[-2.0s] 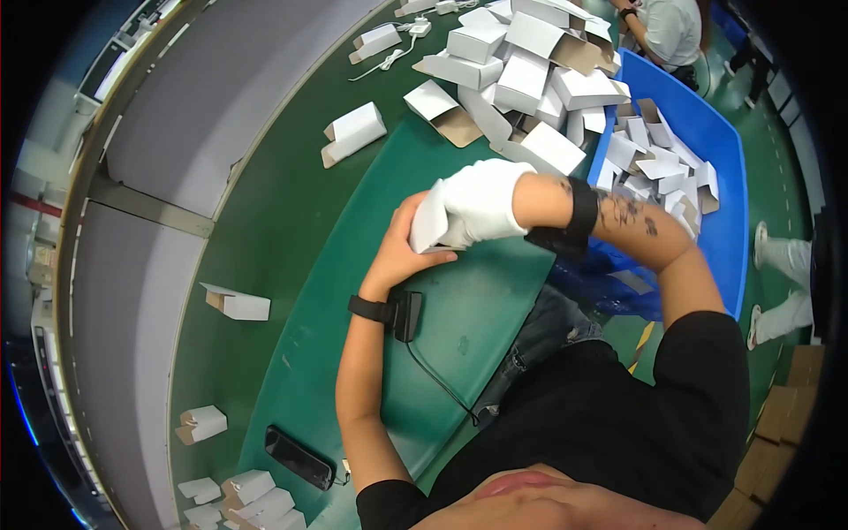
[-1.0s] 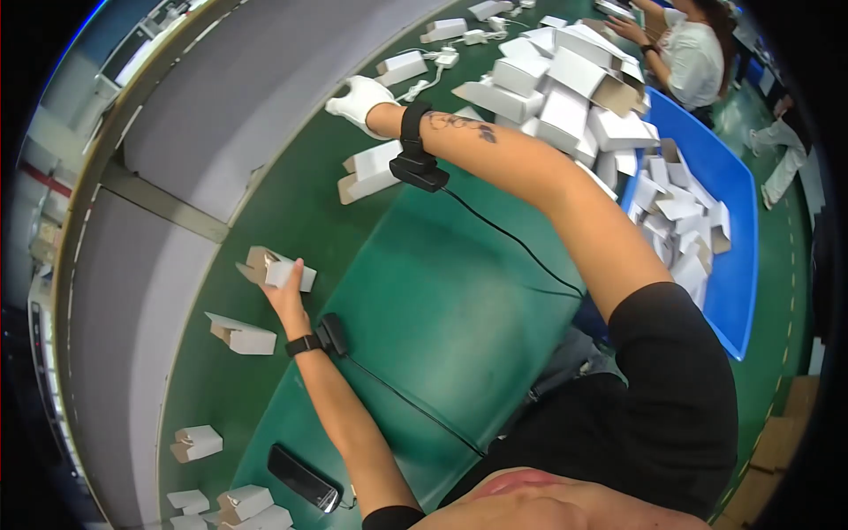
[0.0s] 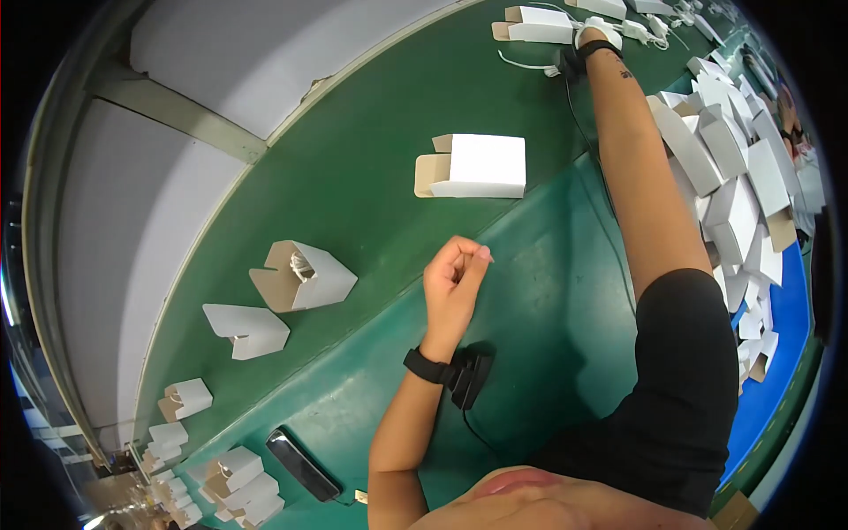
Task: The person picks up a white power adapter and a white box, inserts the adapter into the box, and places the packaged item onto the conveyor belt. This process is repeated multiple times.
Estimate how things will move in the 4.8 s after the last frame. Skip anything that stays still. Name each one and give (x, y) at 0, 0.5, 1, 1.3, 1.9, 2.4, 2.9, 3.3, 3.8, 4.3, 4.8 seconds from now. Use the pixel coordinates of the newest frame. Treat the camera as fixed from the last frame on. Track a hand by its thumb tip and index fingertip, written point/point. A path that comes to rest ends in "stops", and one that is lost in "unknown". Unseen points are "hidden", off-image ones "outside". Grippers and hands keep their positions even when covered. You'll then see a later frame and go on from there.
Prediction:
small white cardboard box: (474, 167) (474, 167) (474, 167) (474, 167) (436, 166) (423, 160) (513, 296) (524, 297) (514, 287) (456, 245) (355, 217)
white power adapter with cable: (592, 29) (511, 24) (557, 302) (597, 287) (668, 285) (702, 301) (588, 333) (568, 310) (549, 293) (475, 242) (352, 219)
white power adapter with cable: (662, 51) (662, 51) (662, 51) (662, 51) (662, 51) (662, 51) (662, 51) (662, 51) (662, 51) (662, 51) (637, 17)
left hand: (484, 249)/(483, 262) (453, 202)/(488, 198) (489, 221)/(518, 201) (546, 223)/(559, 194) (436, 144)/(367, 132) (432, 208)/(394, 167) (491, 306)/(493, 267) (519, 313)/(501, 275) (525, 308)/(494, 266) (477, 261)/(427, 221) (367, 220)/(328, 208)
right hand: (588, 18)/(599, 22) outside (545, 302)/(533, 268) (568, 295)/(552, 258) (629, 291)/(656, 246) (661, 286)/(704, 250) (577, 333)/(557, 294) (557, 295)/(542, 268) (547, 291)/(525, 275) (504, 223)/(492, 195) (556, 21)/(562, 18)

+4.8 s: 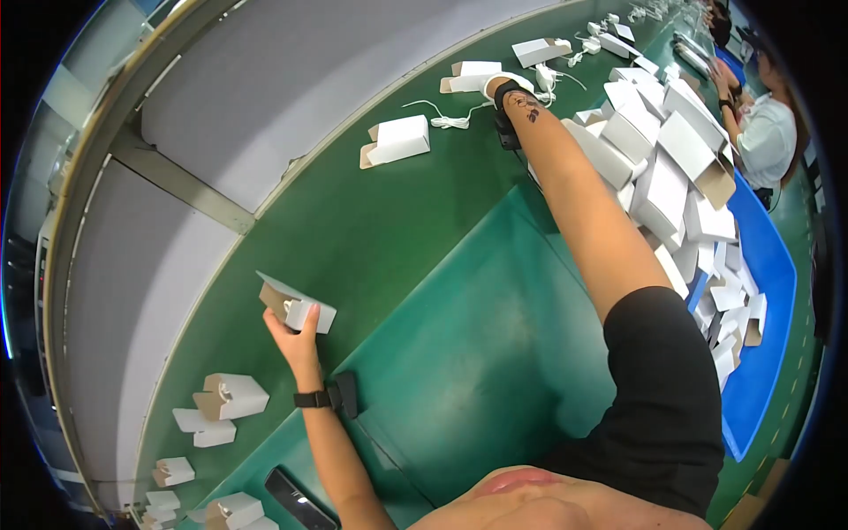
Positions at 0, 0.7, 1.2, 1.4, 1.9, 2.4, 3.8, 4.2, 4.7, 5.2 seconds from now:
small white cardboard box: (299, 306) (230, 411) stops
small white cardboard box: (396, 140) (396, 140) (396, 140) (396, 140) (365, 168) (332, 182) (462, 369) (319, 291) (305, 296) (268, 363)
white power adapter with cable: (506, 62) (468, 25) (490, 325) (493, 320) (561, 275) (577, 306) hidden (318, 295) (304, 294) (269, 363)
white power adapter with cable: (546, 77) (546, 77) (546, 77) (546, 77) (546, 77) (546, 77) (546, 77) (518, 83) (468, 96) (396, 123)
left hand: (311, 308)/(277, 299) (298, 322)/(228, 314) (359, 293)/(395, 282) (400, 275)/(439, 250) (363, 166)/(345, 183) (352, 190)/(327, 186) (498, 384)/(477, 321) (360, 302)/(315, 271) (331, 306)/(295, 283) (351, 313)/(366, 280)
right hand: (470, 83)/(477, 78) (448, 33)/(450, 34) (503, 354)/(479, 319) (500, 352)/(479, 311) (546, 298)/(568, 244) (560, 325)/(596, 251) (502, 373)/(495, 364) (416, 196)/(421, 179) (464, 107)/(471, 100) (412, 56)/(409, 64)

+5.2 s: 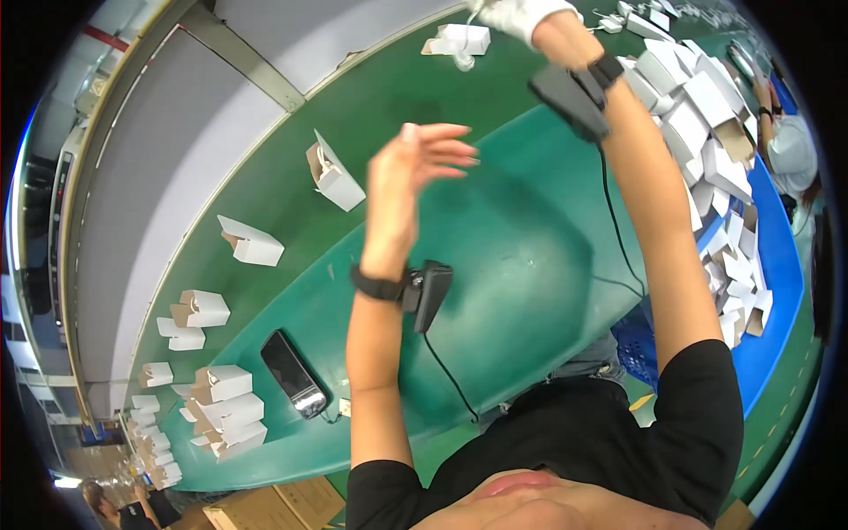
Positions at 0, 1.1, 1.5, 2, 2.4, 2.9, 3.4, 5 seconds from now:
small white cardboard box: (457, 40) (449, 46) (425, 53) (519, 132) (512, 218) (518, 221) (501, 204) (302, 207)
white power adapter with cable: (488, 11) (616, 207) (625, 234) (637, 251) (551, 235) (562, 237) (503, 196) hidden
white power adapter with cable: (595, 13) (595, 13) (595, 13) (595, 13) (595, 13) (595, 13) (595, 13) (646, 211)
left hand: (425, 123)/(443, 109) (447, 54)/(402, 42) (425, 55)/(402, 48) (468, 155)/(496, 105) (473, 232)/(506, 193) (497, 246)/(513, 191) (502, 231)/(496, 172) (472, 111)/(511, 97)
right hand: outside (611, 206)/(640, 159) (628, 211)/(651, 150) (663, 261)/(652, 177) (572, 248)/(555, 225) (578, 255)/(569, 230) (521, 212)/(517, 196) (638, 228)/(643, 185)

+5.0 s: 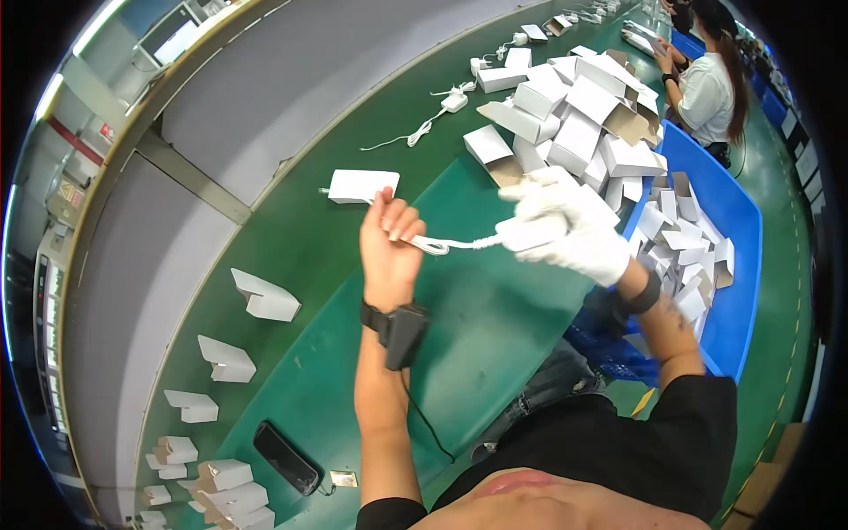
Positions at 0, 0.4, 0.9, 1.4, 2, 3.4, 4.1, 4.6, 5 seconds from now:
small white cardboard box: (363, 187) (363, 187) (362, 200) (401, 241) (466, 283) (252, 302) stops
white power adapter with cable: (527, 232) (477, 248) (503, 221) (483, 263) (477, 280) (271, 254) hidden hidden hidden
white power adapter with cable: (454, 101) (454, 101) (454, 101) (454, 101) (454, 101) (416, 122) (487, 234) (506, 222) (513, 195)
left hand: (365, 206)/(389, 187) (409, 203)/(416, 185) (347, 214)/(352, 170) (412, 276)/(404, 227) (490, 318)/(462, 262) (316, 232)/(306, 219) (411, 199)/(422, 173) (437, 196)/(445, 175) (506, 169)/(506, 145)
right hand: (512, 249)/(506, 214) (482, 272)/(463, 248) (502, 247)/(495, 223) (491, 295)/(477, 264) (487, 286)/(479, 270) (414, 127)/(413, 124) (453, 218)/(460, 191) (452, 240)/(461, 200) (477, 232)/(496, 184)

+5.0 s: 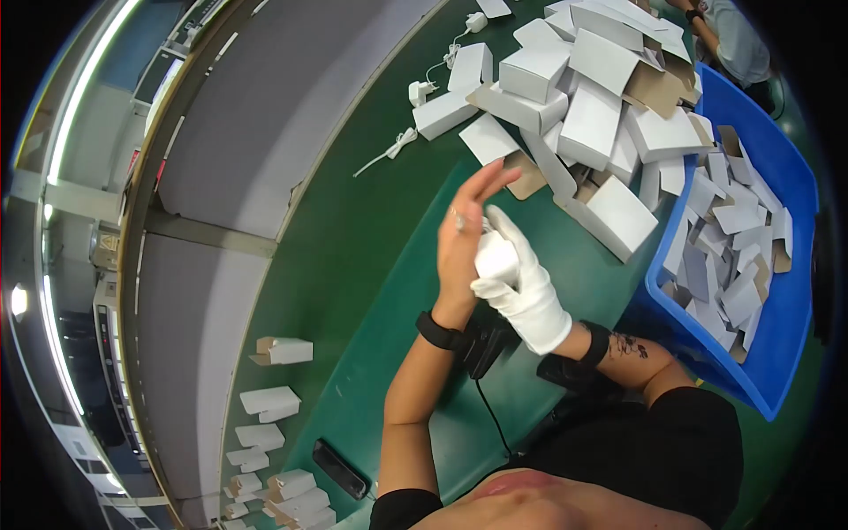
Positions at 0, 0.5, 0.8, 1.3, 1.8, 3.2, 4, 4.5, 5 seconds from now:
small white cardboard box: (444, 114) (447, 123) (418, 219) (482, 313) (304, 289) (283, 345) stops
small white cardboard box: (470, 68) (470, 68) (470, 68) (470, 68) (470, 68) (470, 68) (398, 198) (475, 304) (405, 278)
white power adapter with cable: (494, 256) (526, 242) (533, 229) (511, 313) (298, 285) (281, 336) stops
white power adapter with cable: (419, 93) (419, 93) (419, 93) (419, 93) (379, 141) (469, 228) (555, 182) (494, 312) (393, 301)
left hand: (491, 206)/(491, 163) (434, 153)/(426, 111) (435, 252)/(413, 199) (508, 351)/(489, 284) (320, 285)/(292, 269) (448, 188)/(466, 163) (420, 200)/(408, 178) (500, 343)/(487, 258) (432, 291)/(394, 247)
right hand: (474, 278)/(492, 211) (522, 266)/(505, 201) (533, 233)/(475, 211) (515, 341)/(515, 320) (375, 157)/(396, 145) (464, 252)/(463, 203) (600, 178)/(518, 180) (509, 316)/(501, 295) (409, 278)/(402, 269)

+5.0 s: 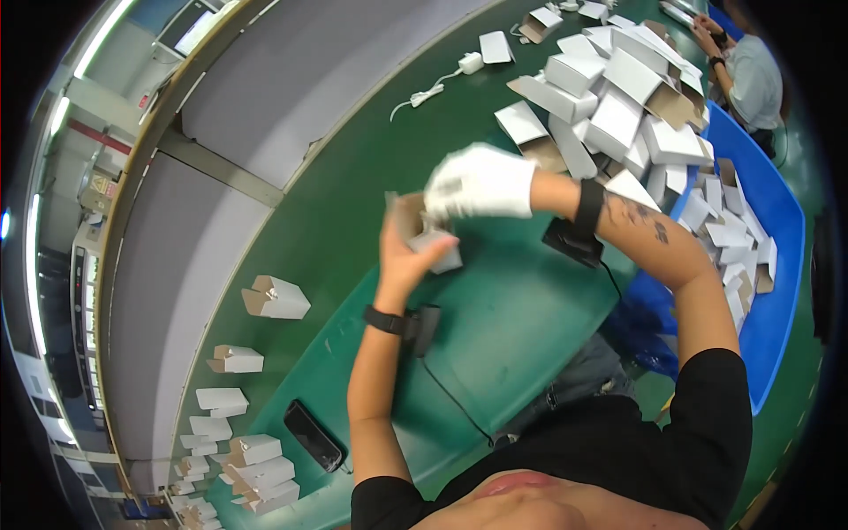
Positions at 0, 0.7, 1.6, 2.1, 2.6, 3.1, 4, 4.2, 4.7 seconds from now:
small white cardboard box: (424, 232) (282, 282) stops
small white cardboard box: (496, 48) (496, 48) (496, 48) (496, 48) (496, 48) (496, 48) (496, 48) (433, 100) (461, 217)
white power adapter with cable: (421, 243) (306, 220) hidden hidden hidden hidden hidden hidden hidden
white power adapter with cable: (470, 62) (457, 72) (462, 247) (418, 277) (375, 359) (424, 341) (597, 144) (589, 127) (641, 144)
left hand: (456, 241)/(424, 196) (378, 206)/(371, 193) (418, 219)/(404, 211) (433, 271)/(397, 245) (429, 333)/(360, 304) (327, 291)/(341, 281) (412, 95)/(445, 77) (420, 93)/(444, 83) (464, 254)/(450, 197)
right hand: (446, 216)/(436, 210) (460, 75)/(460, 72) (447, 185)/(442, 196) (456, 219)/(444, 200) (398, 324)/(371, 291) (423, 351)/(399, 313) (594, 201)/(567, 179) (587, 223)/(561, 185) (592, 198)/(546, 199)

